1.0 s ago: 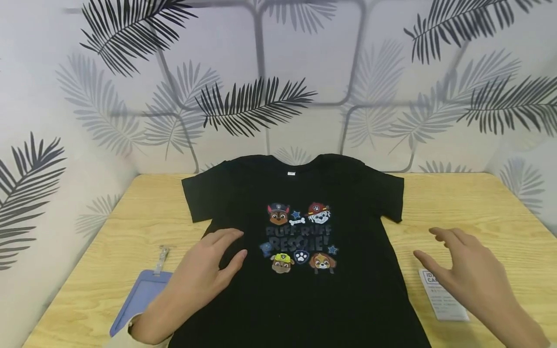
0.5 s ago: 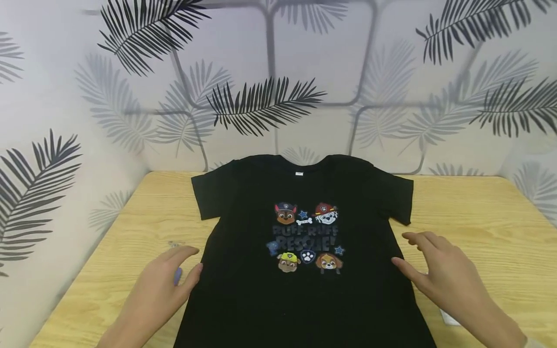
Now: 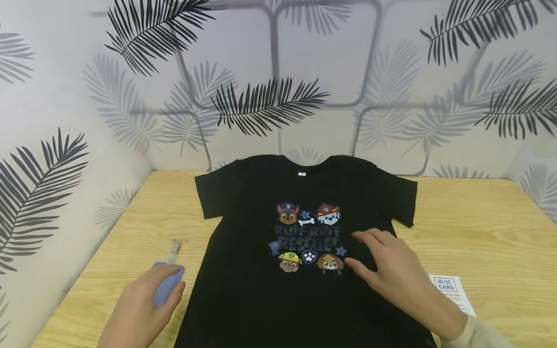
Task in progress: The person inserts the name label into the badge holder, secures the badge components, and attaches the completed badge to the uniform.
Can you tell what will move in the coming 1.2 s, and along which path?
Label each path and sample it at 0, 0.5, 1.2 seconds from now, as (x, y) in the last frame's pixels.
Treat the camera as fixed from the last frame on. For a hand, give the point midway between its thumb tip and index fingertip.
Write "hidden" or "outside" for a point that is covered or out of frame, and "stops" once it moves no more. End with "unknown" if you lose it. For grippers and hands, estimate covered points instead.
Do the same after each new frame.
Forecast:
left hand: (193, 267) (181, 278) (178, 291)
right hand: (345, 242) (326, 239) (281, 252)

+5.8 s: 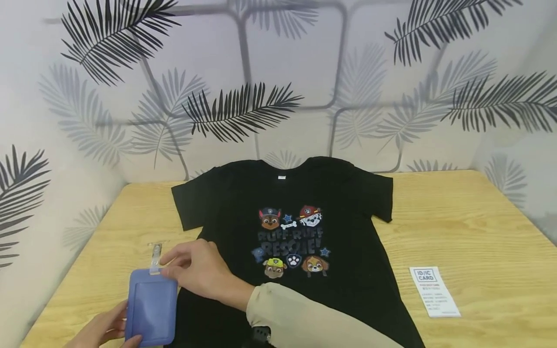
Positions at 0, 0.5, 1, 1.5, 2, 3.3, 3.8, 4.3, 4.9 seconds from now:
blue plastic badge holder: (151, 306) (175, 299) (221, 282) (246, 290) (282, 307) (309, 268) (304, 265) (305, 272) (308, 269)
metal badge clip with clear strap: (156, 258) (175, 252) (219, 236) (238, 243) (257, 262) (291, 259) (300, 251) stops
left hand: (152, 304) (172, 299) (205, 292) (214, 276) (241, 256) (289, 261) (302, 252) stops
right hand: (173, 261) (194, 253) (233, 240) (252, 246) (274, 259) (306, 249) (309, 249) (311, 251) (316, 249)

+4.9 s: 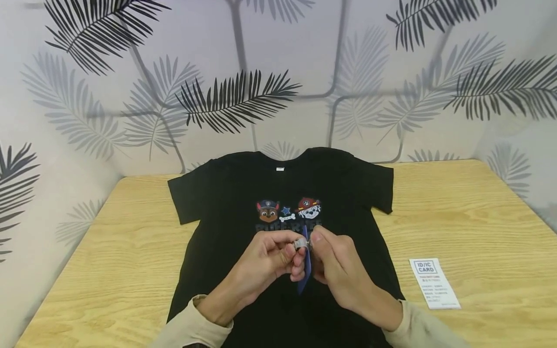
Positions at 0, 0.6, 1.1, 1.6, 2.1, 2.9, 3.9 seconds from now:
blue plastic badge holder: (305, 263) (307, 250) (300, 251) (297, 248) (306, 237) (313, 230) (336, 216)
metal badge clip with clear strap: (300, 244) (298, 236) (292, 238) (292, 236) (292, 232) (291, 229) (323, 255)
left hand: (302, 243) (289, 240) (284, 243) (282, 239) (282, 230) (280, 224) (313, 248)
right hand: (314, 242) (320, 231) (313, 234) (302, 226) (298, 231) (304, 225) (330, 207)

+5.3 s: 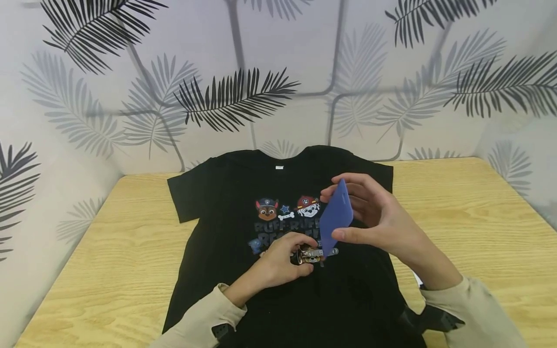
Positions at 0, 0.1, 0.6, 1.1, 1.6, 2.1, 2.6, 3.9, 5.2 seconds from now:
blue plastic badge holder: (336, 217) (336, 217) (332, 219) (323, 212) (310, 212) (305, 218) stops
left hand: (313, 249) (312, 247) (309, 224) (290, 212) (278, 206) (279, 210) (278, 211) (276, 212) (270, 208)
right hand: (330, 204) (329, 205) (327, 207) (326, 201) (334, 209) (331, 215) (330, 217) (329, 218) (330, 212)

